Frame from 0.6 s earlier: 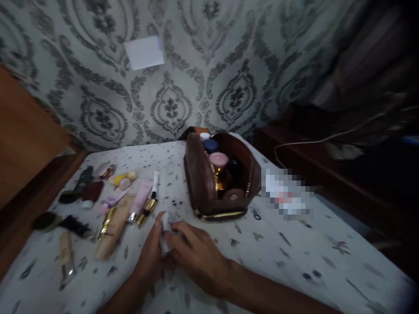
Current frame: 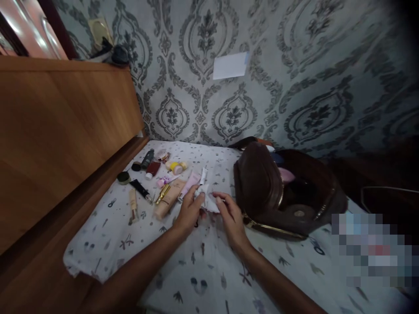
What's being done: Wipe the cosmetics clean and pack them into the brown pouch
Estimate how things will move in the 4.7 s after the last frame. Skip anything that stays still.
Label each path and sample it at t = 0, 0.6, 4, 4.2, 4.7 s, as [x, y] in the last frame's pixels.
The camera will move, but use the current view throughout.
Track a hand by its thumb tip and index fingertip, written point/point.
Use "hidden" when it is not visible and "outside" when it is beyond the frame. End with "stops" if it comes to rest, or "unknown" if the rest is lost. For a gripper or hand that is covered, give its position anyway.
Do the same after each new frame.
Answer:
white wipe: [209, 200] [163, 192] [201, 211] [210, 208] [211, 207]
dark red bottle with white cap: [153, 169] [153, 169] [202, 212] [214, 205] [221, 208]
left hand: [209, 192]/[207, 189] [167, 189]/[163, 200] [208, 213]/[209, 199] [217, 213]/[214, 197] [216, 211]/[215, 195]
right hand: [217, 198]/[212, 195] [186, 193]/[187, 181] [232, 213]/[222, 210] [227, 211]/[220, 205] [217, 210]/[209, 199]

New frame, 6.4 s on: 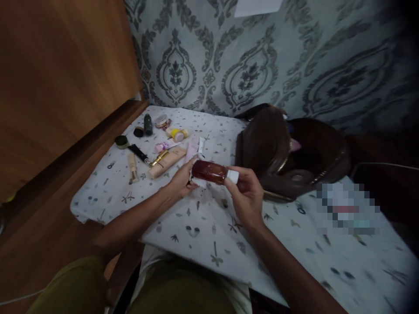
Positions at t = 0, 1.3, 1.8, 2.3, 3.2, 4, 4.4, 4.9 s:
white wipe: hidden [222, 183] [214, 178] [208, 176] [216, 177] [217, 178] [208, 171] [225, 183]
dark red bottle with white cap: [213, 173] [243, 164] [232, 166] [223, 171] [227, 178] [227, 180] [220, 184] [247, 175]
right hand: [226, 177]/[230, 170] [252, 173]/[257, 164] [242, 165]/[247, 165] [234, 174]/[233, 167] [233, 174]/[232, 172] [234, 170]/[231, 172] [237, 172]/[228, 168] [253, 169]/[250, 169]

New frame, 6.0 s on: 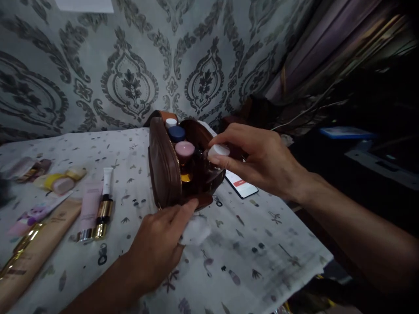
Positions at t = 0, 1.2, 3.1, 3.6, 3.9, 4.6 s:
white wipe: [195, 231] hidden [73, 260] [74, 274] [35, 225] hidden
dark red bottle with white cap: [211, 167] [203, 177] [199, 175] stops
left hand: [171, 235]/[200, 202] [164, 242]/[198, 199] [103, 243]/[114, 222] [67, 264]/[82, 248] [20, 225]/[41, 207] [64, 190]/[51, 181]
right hand: [207, 156]/[209, 153] [202, 166]/[207, 172] outside [87, 273]/[81, 280] [81, 278]/[83, 258] [86, 269]/[97, 262]

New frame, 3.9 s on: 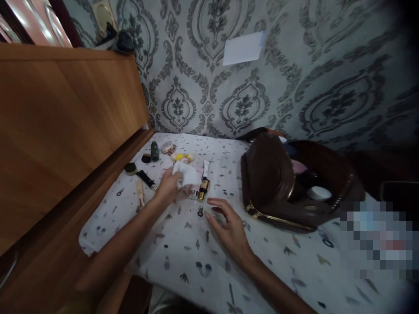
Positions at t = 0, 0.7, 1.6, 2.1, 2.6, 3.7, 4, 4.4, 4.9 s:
white wipe: [187, 174] hidden [214, 217] [210, 214] [205, 218] [204, 215] [204, 215] [203, 215] [209, 215]
small pink container with yellow cap: [180, 158] [183, 157] [220, 202] [217, 213] [214, 212] [218, 204] [221, 202] [218, 203] [223, 210]
left hand: [186, 171]/[188, 167] [187, 165]/[182, 157] [224, 213]/[227, 203] [215, 197]/[219, 197] [216, 196]/[214, 199] unknown
right hand: [207, 212]/[206, 204] [211, 209]/[209, 212] [223, 205]/[214, 200] [209, 218]/[209, 205] [207, 219]/[211, 197] [216, 213]/[221, 195] [221, 207]/[221, 192] [221, 208]/[224, 191] [225, 222]/[232, 196]

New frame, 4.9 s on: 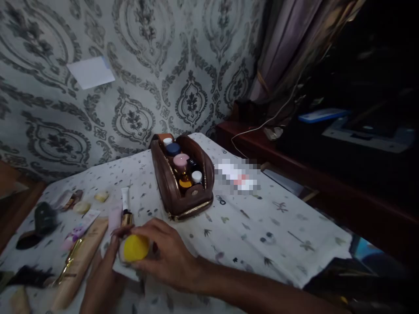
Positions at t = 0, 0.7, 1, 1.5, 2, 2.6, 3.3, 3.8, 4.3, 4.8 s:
white wipe: [124, 265] [163, 192] stops
small pink container with yellow cap: [134, 249] [165, 249] [163, 248] [204, 174] [173, 154] [169, 146] [165, 148] [162, 149] [169, 157] [176, 165]
brown zip pouch: [182, 178] [186, 172] [187, 173] [186, 170] [186, 173] stops
left hand: [128, 245]/[125, 231] [156, 192]/[174, 172] stops
right hand: [129, 271]/[128, 232] [166, 259]/[153, 242] [166, 257]/[153, 243] [207, 189]/[200, 165] [175, 160]/[167, 156] [169, 155]/[164, 147] [170, 163]/[165, 161] [168, 155]/[163, 152] [171, 165]/[165, 162] [182, 177]/[176, 171]

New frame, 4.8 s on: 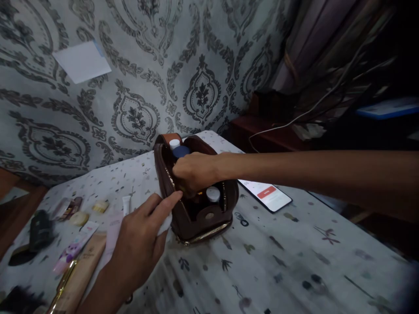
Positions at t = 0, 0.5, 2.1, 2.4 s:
small pink container with yellow cap: [184, 179] [194, 192] hidden [182, 190]
right hand: [191, 193]/[183, 184] [201, 196]/[191, 185] [183, 187]/[177, 185] [190, 170]/[189, 174]

